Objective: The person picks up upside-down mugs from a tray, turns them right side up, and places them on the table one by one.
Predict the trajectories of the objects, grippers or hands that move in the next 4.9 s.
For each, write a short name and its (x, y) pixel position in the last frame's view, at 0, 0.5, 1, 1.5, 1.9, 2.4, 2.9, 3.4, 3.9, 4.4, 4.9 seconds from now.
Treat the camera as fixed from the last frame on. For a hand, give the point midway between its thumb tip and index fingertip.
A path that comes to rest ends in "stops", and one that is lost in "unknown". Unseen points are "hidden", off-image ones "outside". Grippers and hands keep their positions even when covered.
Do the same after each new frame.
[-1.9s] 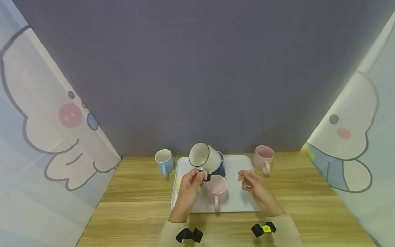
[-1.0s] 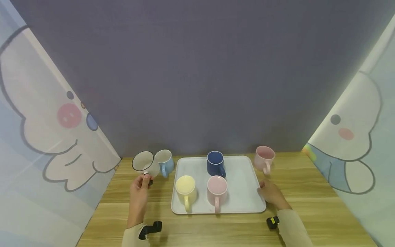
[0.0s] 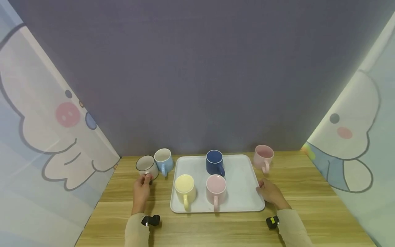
yellow mug: (186, 189) (186, 189) (186, 189) (187, 189) (187, 186) (187, 184) (187, 181) (187, 174) (187, 165) (186, 161) (190, 163)
left hand: (146, 179) (143, 181) (175, 199) (189, 208) (189, 202) (185, 197) (183, 193) (183, 185) (183, 175) (181, 171) (179, 171)

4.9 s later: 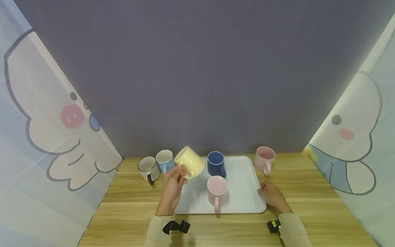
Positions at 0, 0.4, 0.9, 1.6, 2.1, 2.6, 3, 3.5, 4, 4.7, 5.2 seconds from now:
yellow mug: (190, 163) (187, 163) (187, 163) (192, 162) (202, 164) (207, 165) (209, 165) (223, 166) (255, 170) (288, 178) (286, 181)
left hand: (180, 171) (176, 174) (177, 176) (183, 177) (193, 179) (200, 182) (206, 184) (197, 184) (172, 194) (171, 198) (172, 198)

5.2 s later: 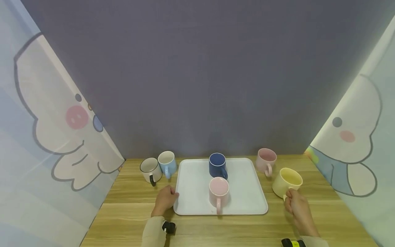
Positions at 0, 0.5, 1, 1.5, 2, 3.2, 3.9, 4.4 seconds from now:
right hand: (292, 196) (292, 197) (289, 197) (287, 187) (246, 183) (228, 178) stops

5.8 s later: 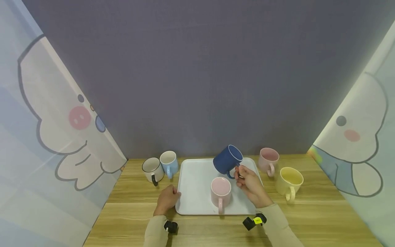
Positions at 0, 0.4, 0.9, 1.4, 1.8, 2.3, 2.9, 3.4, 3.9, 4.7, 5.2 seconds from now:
dark blue mug: (228, 160) (227, 160) (229, 161) (229, 162) (225, 164) (215, 168) (215, 169) (183, 169) (167, 178) (167, 183) (166, 183)
left hand: (175, 198) (176, 198) (175, 198) (177, 195) (204, 187) (211, 187) (207, 186) (180, 185) (164, 192) (163, 196) (159, 194)
right hand: (239, 171) (241, 172) (242, 175) (242, 177) (237, 179) (227, 185) (226, 187) (258, 187) (267, 194) stops

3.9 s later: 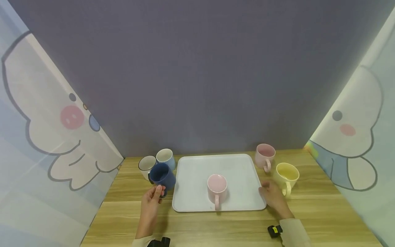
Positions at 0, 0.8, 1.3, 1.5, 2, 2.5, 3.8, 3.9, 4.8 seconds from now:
light pink mug: (217, 188) (217, 188) (217, 188) (217, 188) (217, 188) (216, 188) (216, 186) (216, 184) (212, 167)
left hand: (160, 190) (159, 195) (156, 193) (168, 192) (212, 206) (222, 208) (214, 197) (214, 195) (208, 177)

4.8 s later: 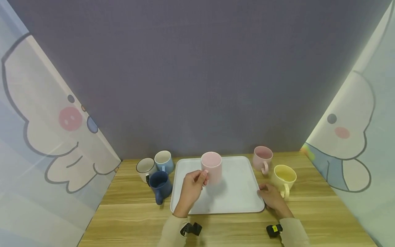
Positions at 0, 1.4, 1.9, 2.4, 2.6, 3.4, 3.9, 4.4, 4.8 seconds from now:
light pink mug: (212, 168) (216, 166) (217, 168) (217, 168) (216, 167) (218, 166) (220, 167) (222, 167) (231, 171)
left hand: (207, 179) (206, 180) (206, 181) (207, 182) (207, 181) (209, 182) (213, 185) (219, 188) (200, 189)
right hand: (261, 194) (261, 194) (262, 194) (261, 194) (261, 191) (229, 185) (230, 186) (233, 187) (242, 192)

